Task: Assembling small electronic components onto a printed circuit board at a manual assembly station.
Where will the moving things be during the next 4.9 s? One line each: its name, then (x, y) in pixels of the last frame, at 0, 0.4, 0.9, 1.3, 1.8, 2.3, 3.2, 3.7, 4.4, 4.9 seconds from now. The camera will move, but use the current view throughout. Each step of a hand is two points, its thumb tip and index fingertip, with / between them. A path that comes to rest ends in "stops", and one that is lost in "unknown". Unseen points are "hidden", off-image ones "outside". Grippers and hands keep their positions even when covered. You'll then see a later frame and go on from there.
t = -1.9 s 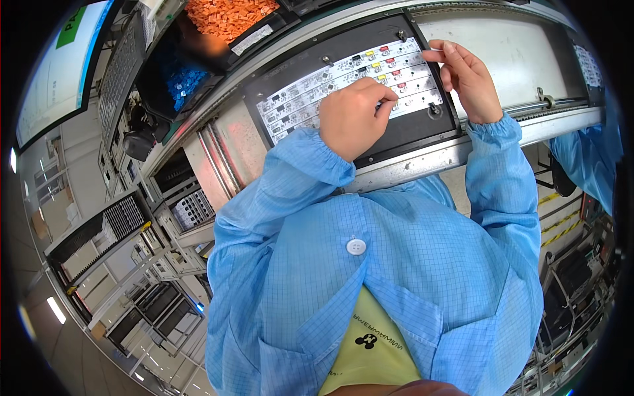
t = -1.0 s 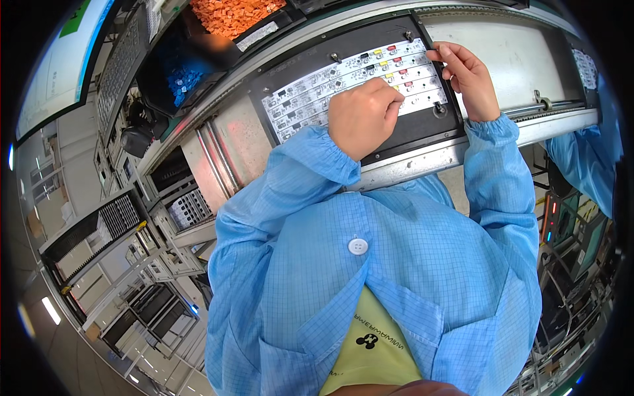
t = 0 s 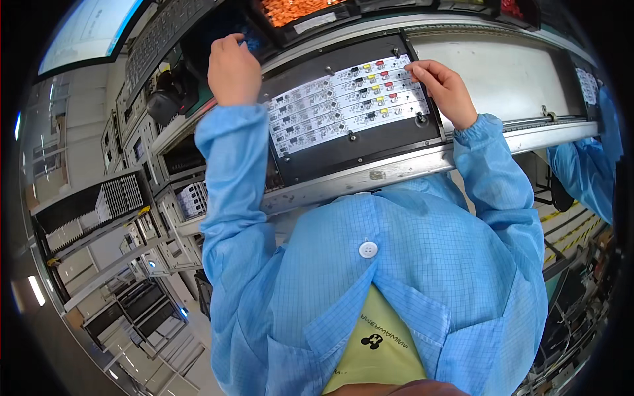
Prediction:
left hand: (247, 46)/(238, 34) (246, 34)/(230, 27) (232, 37)/(221, 36) (357, 122)/(365, 114) (369, 121)/(370, 113) (372, 115)/(371, 110) (375, 115)/(377, 112) (375, 116)/(381, 112) (249, 36)/(241, 24) (235, 35)/(229, 31)
right hand: (415, 70)/(406, 69) (406, 106)/(402, 99) (404, 110)/(403, 104) (408, 112)/(403, 104) (408, 104)/(405, 96) (408, 102)/(406, 92) (412, 99)/(409, 91) unknown

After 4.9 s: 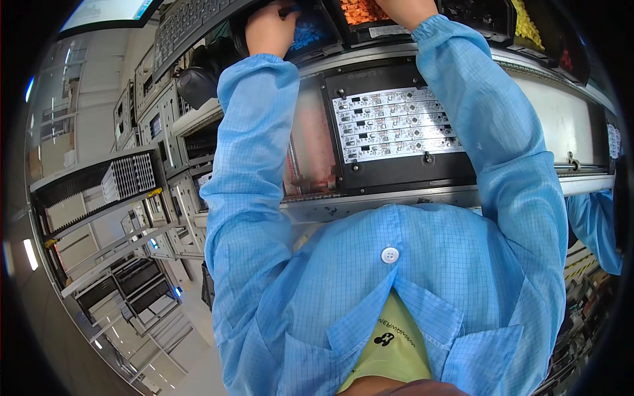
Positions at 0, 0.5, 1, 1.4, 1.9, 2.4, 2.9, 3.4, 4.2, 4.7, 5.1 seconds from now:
small blue component: hidden (368, 80) (384, 91) (387, 92) (395, 100) (392, 95) (380, 92) (382, 92) (392, 90) stops
left hand: (293, 16)/(286, 10) (371, 92)/(373, 79) (375, 92)/(378, 80) (389, 97)/(387, 85) (391, 98)/(390, 94) (391, 105)/(390, 93) (380, 97)/(381, 92) (381, 96)/(383, 93) (372, 100)/(376, 75) (376, 103)/(384, 90) (372, 94)/(380, 89)
right hand: outside (406, 125)/(404, 117) (402, 160)/(401, 155) (403, 147)/(401, 138) (407, 108)/(409, 95) (410, 103)/(398, 100) (417, 95)/(409, 86) (415, 98)/(404, 91) (410, 91)/(408, 84) (411, 90)/(409, 84) unknown

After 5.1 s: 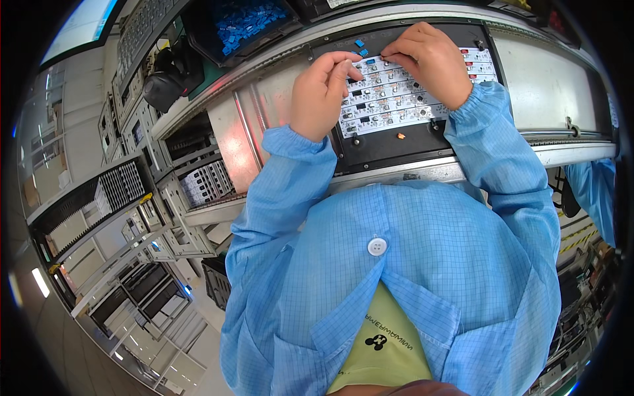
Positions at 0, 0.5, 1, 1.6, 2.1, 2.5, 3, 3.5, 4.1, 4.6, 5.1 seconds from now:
small blue component: hidden hidden (354, 65) (388, 69) (398, 68) (404, 67) stops
small blue component: (364, 52) (364, 52) (364, 52) (364, 52) (364, 52) (366, 52) (370, 52) (373, 62) (374, 65) (375, 66) (377, 59)
small orange component: (382, 58) (383, 58) (387, 58) (414, 53) stops
small orange component: (401, 136) (401, 136) (401, 136) (411, 123) (428, 91) (421, 71) (407, 62) (405, 66) (407, 65) (410, 64) (412, 65)
left hand: (347, 65)/(356, 60) (350, 66)/(355, 57) (358, 70)/(360, 59) (378, 78)/(377, 69) (381, 75)/(383, 71) (375, 55)/(378, 49) (376, 59)/(374, 50) (376, 69)/(374, 61) (373, 72)/(374, 62) stops

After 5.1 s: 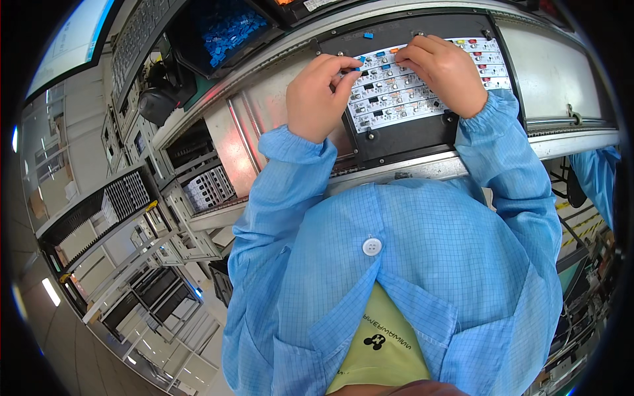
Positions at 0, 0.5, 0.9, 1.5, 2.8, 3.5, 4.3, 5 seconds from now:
small blue component: (362, 59) (335, 71) stops
small blue component: hidden hidden (317, 78) (357, 85) (369, 83) (372, 85) hidden hidden
small orange component: (397, 62) (381, 72) stops
left hand: (356, 76)/(356, 67) (345, 79)/(347, 71) (320, 84)/(316, 74) (351, 92)/(352, 84) (360, 86)/(364, 83) (365, 85)/(369, 83) (368, 84)/(372, 82) (371, 86)/(376, 84)
right hand: (405, 63)/(404, 56) (410, 41)/(401, 26) outside (355, 7)/(358, 4) (395, 32)/(381, 26) stops

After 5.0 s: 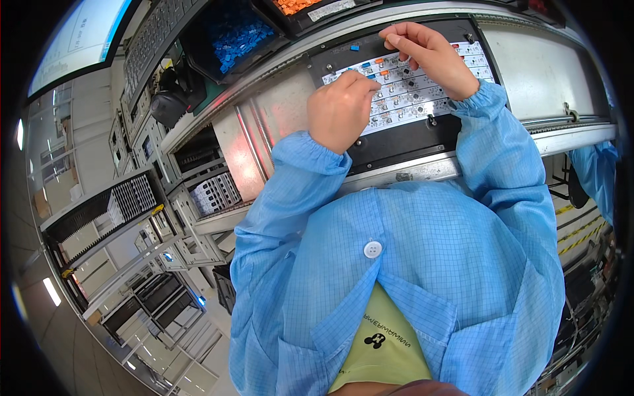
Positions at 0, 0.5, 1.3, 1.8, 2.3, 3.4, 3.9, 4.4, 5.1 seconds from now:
small blue component: (342, 73) (342, 73) (342, 73) (357, 69) (361, 68) hidden (387, 84) (403, 93) (408, 94)
small orange component: hidden hidden hidden (392, 68) (397, 78) (400, 80) (416, 79) stops
left hand: (371, 92)/(375, 90) (374, 90)/(376, 88) (376, 93)/(383, 91) (354, 77)/(353, 69) (359, 73)/(359, 66) (364, 73)/(364, 69) (379, 90)/(381, 82) (387, 99)/(390, 93) (395, 96)/(397, 93)
right hand: (394, 39)/(382, 35) (395, 39)/(383, 34) (395, 37)/(384, 33) (398, 72)/(391, 64) (405, 81)/(404, 74) (413, 84)/(406, 75) (418, 69)/(404, 55) (435, 50)/(420, 51) (427, 58)/(418, 50)

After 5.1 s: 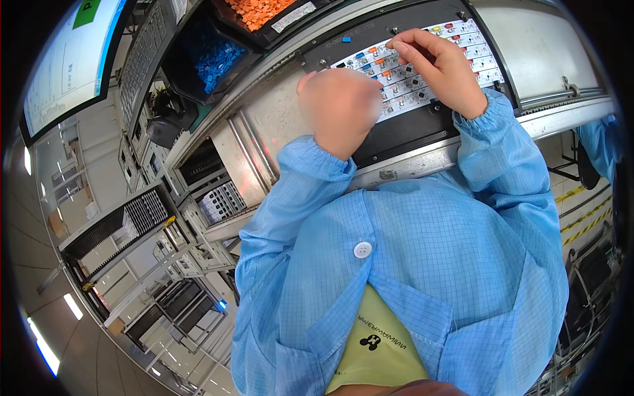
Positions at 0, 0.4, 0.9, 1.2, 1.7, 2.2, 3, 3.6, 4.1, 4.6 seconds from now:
small blue component: (346, 40) (346, 40) (356, 38) (363, 52) (359, 75) (363, 85) (370, 102) (379, 104) stops
small orange component: (390, 45) (394, 41) (400, 82) (399, 83) (401, 82) (387, 90) stops
small orange component: hidden hidden hidden hidden hidden hidden hidden hidden (401, 78) (394, 99)
left hand: (374, 93)/(376, 91) (367, 78)/(369, 74) (353, 41)/(350, 37) (357, 59)/(357, 57) (355, 84)/(354, 80) (342, 100)/(340, 94) (362, 112)/(362, 102) (375, 108)/(378, 104) (378, 112)/(383, 106) (333, 104)/(333, 95)
right hand: (401, 49)/(392, 42) (404, 47)/(393, 42) (408, 84)/(407, 76) (408, 83)/(407, 78) (410, 83)/(407, 79) (361, 19)/(345, 5) (371, 47)/(362, 39) (410, 79)/(402, 71) (405, 82)/(399, 72) (402, 100)/(401, 95)

